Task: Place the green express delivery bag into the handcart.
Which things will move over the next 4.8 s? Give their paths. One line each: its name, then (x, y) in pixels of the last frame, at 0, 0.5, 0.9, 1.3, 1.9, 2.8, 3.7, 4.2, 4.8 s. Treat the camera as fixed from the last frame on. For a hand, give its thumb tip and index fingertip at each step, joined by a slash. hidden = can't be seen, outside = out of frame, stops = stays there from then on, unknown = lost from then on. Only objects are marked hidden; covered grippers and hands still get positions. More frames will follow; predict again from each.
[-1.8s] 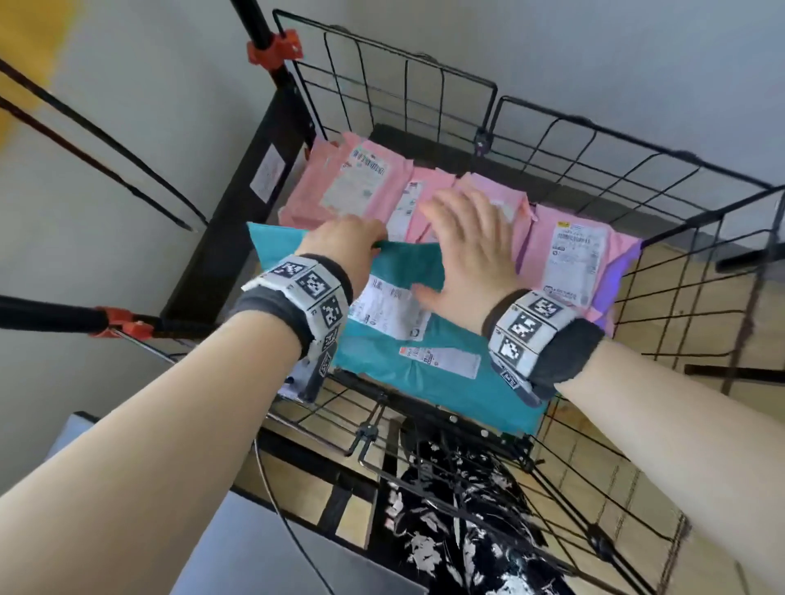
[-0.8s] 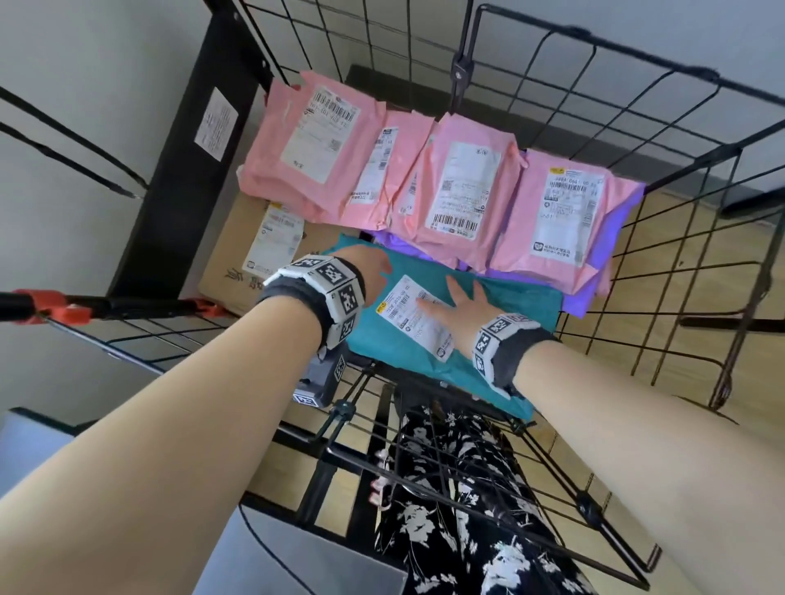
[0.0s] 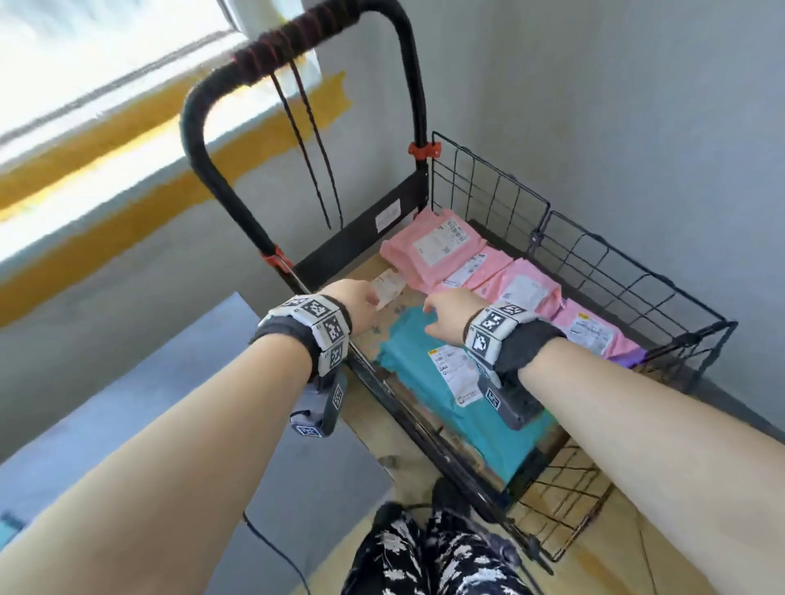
small green delivery bag: hidden outside outside outside outside (410, 221) (373, 283) (372, 285) (380, 299)
left hand: (377, 306)/(377, 301) (103, 504)/(127, 478) outside outside outside (372, 258)/(370, 256) (378, 287)/(373, 293) (379, 287)/(375, 288) (358, 271)/(362, 269)
right hand: (431, 321)/(426, 306) (191, 474)/(203, 440) outside outside (97, 569)/(111, 552) (463, 234)/(468, 227) (413, 283)/(412, 281) (409, 305)/(397, 300) (420, 281)/(423, 278)

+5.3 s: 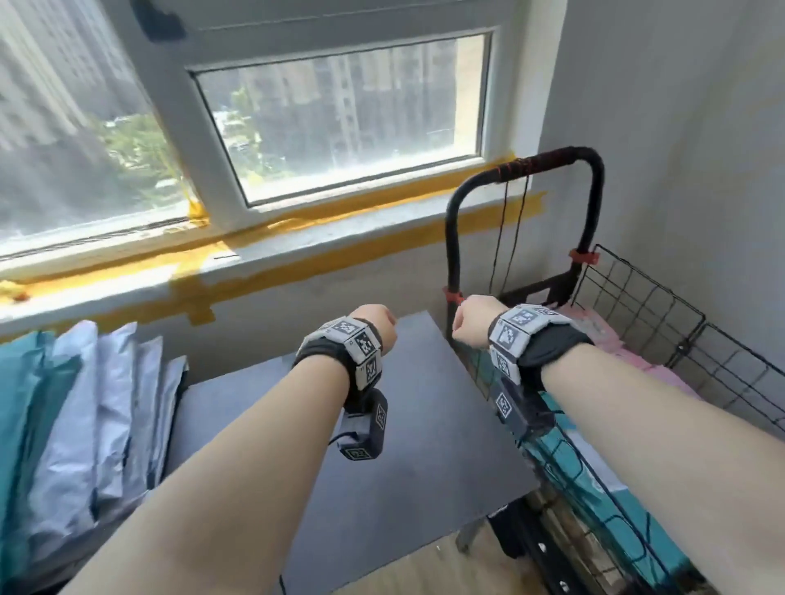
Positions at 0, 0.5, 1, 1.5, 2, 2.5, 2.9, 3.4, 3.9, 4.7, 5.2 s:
long green delivery bag: (15, 423) (15, 423) (15, 423) (15, 423) (55, 465) (63, 469) (53, 479) (174, 407) (465, 370) (685, 386) (618, 439)
long green delivery bag: (49, 411) (49, 411) (49, 411) (49, 411) outside outside outside (97, 384) (360, 333) (570, 293) (547, 310)
left hand: (384, 324)/(395, 321) (199, 429)/(209, 419) outside outside outside outside (7, 483)/outside (101, 412)/(106, 408) (340, 341)/(338, 337) (560, 294)/(555, 295) (539, 312)/(534, 313)
right hand: (464, 329)/(464, 329) (292, 385)/(302, 389) (86, 436)/(101, 437) outside/(22, 458) (91, 394)/(85, 410) (67, 436)/(95, 423) (83, 441)/(87, 430) (204, 386)/(203, 378) (485, 360)/(492, 355) (720, 393)/(725, 399) (649, 422)/(641, 424)

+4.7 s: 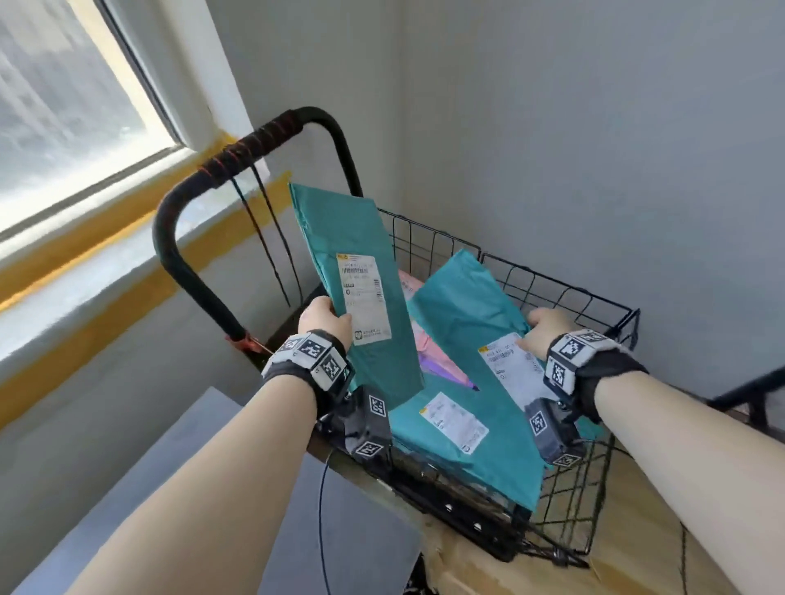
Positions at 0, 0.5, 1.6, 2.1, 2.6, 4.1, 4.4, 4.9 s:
long green delivery bag: (494, 350) (463, 394) (467, 433) stops
long green delivery bag: (358, 298) (346, 311) (365, 368) (362, 377) (345, 338) stops
left hand: (346, 311)/(343, 309) (341, 317)/(337, 318) (349, 352)/(348, 361) unknown
right hand: (519, 337)/(524, 340) (477, 367)/(472, 368) (417, 360)/(406, 348) (417, 396)/(393, 376) (392, 339)/(388, 339) outside outside outside

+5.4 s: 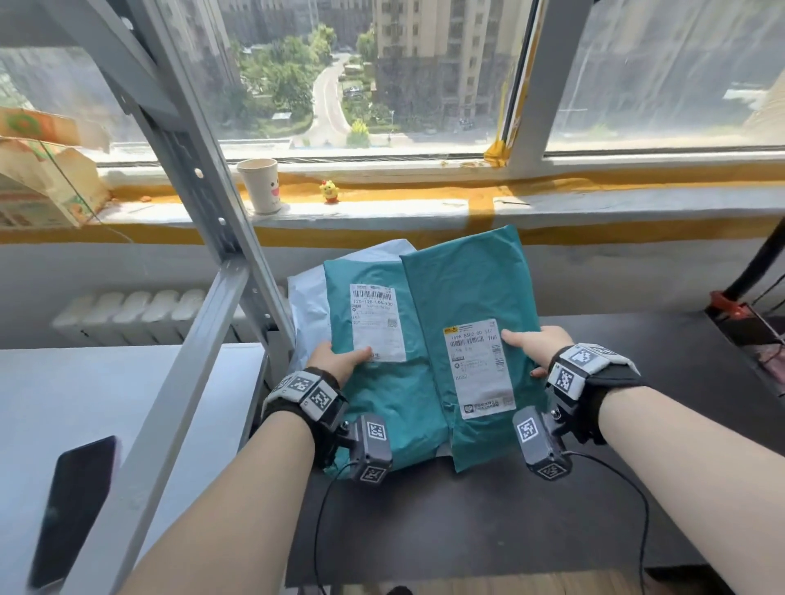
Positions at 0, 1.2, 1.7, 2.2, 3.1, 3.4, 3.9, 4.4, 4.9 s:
wide green delivery bag: (476, 347) outside outside outside outside outside outside hidden hidden
narrow green delivery bag: (383, 362) outside outside outside outside outside outside outside hidden
left hand: (371, 351)/(354, 346) outside outside outside outside outside outside outside (784, 290)/(749, 275)
right hand: (500, 332)/(517, 342) outside outside outside outside outside outside outside outside

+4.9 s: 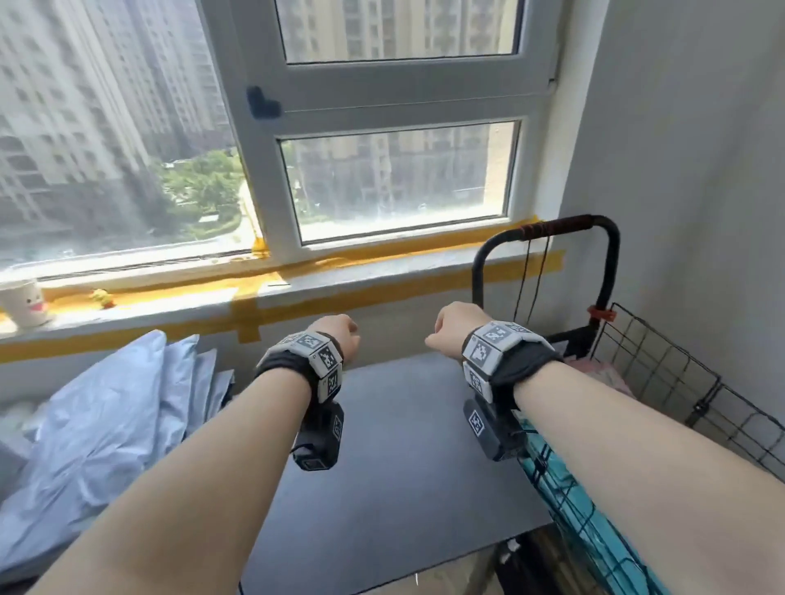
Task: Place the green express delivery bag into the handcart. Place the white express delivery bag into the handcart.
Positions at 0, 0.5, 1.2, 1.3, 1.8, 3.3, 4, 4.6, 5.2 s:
white delivery bag: (92, 436) (92, 436) (92, 436) (92, 436) (164, 415) (513, 373) outside (671, 496) (658, 526)
white delivery bag: (175, 393) (175, 393) (175, 393) (175, 393) (82, 435) (371, 317) (619, 345) (594, 398) (594, 422)
left hand: (359, 331)/(358, 322) (149, 444)/(147, 433) (45, 446)/(47, 442) (48, 449)/(51, 444) (83, 446)/(70, 456) (363, 326)/(366, 328) (621, 330)/(620, 339) (604, 352)/(595, 358) (610, 358)/(608, 369)
right hand: (433, 339)/(443, 347) (265, 394)/(278, 395) (120, 406)/(146, 399) (112, 407)/(145, 402) (209, 371)/(218, 373) (572, 362)/(572, 356) outside (735, 511)/(731, 520) (648, 495)/(668, 503)

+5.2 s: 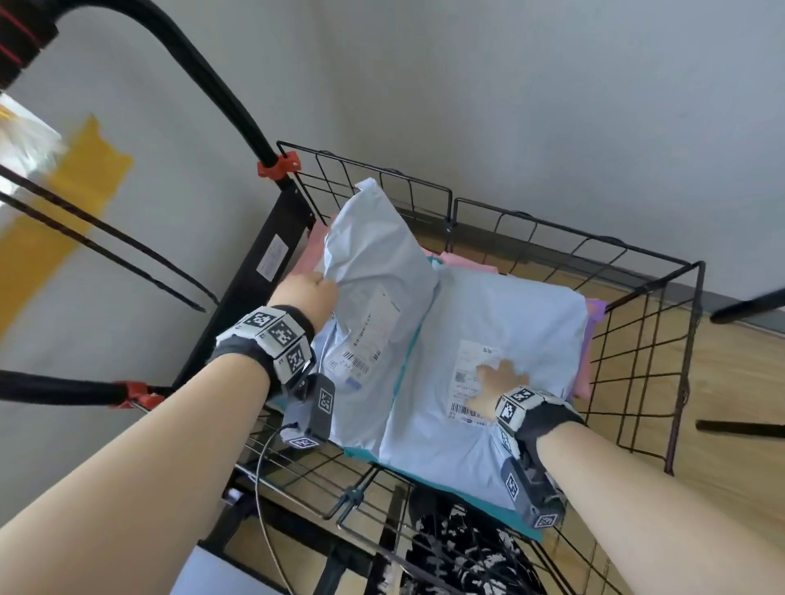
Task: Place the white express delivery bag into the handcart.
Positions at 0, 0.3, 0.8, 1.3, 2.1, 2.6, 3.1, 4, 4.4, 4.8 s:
white delivery bag: (372, 319) (343, 317) (344, 325) (339, 317) (339, 317) (339, 317) hidden hidden hidden hidden
left hand: (318, 287)/(327, 307) (333, 313)/(300, 278) (390, 367)/(395, 343) (377, 346)/(386, 336) (160, 442)/(175, 409) unknown
right hand: (463, 400)/(480, 374) (463, 370)/(465, 328) (459, 384)/(448, 318) (442, 379)/(447, 317) (286, 374)/(291, 352) unknown

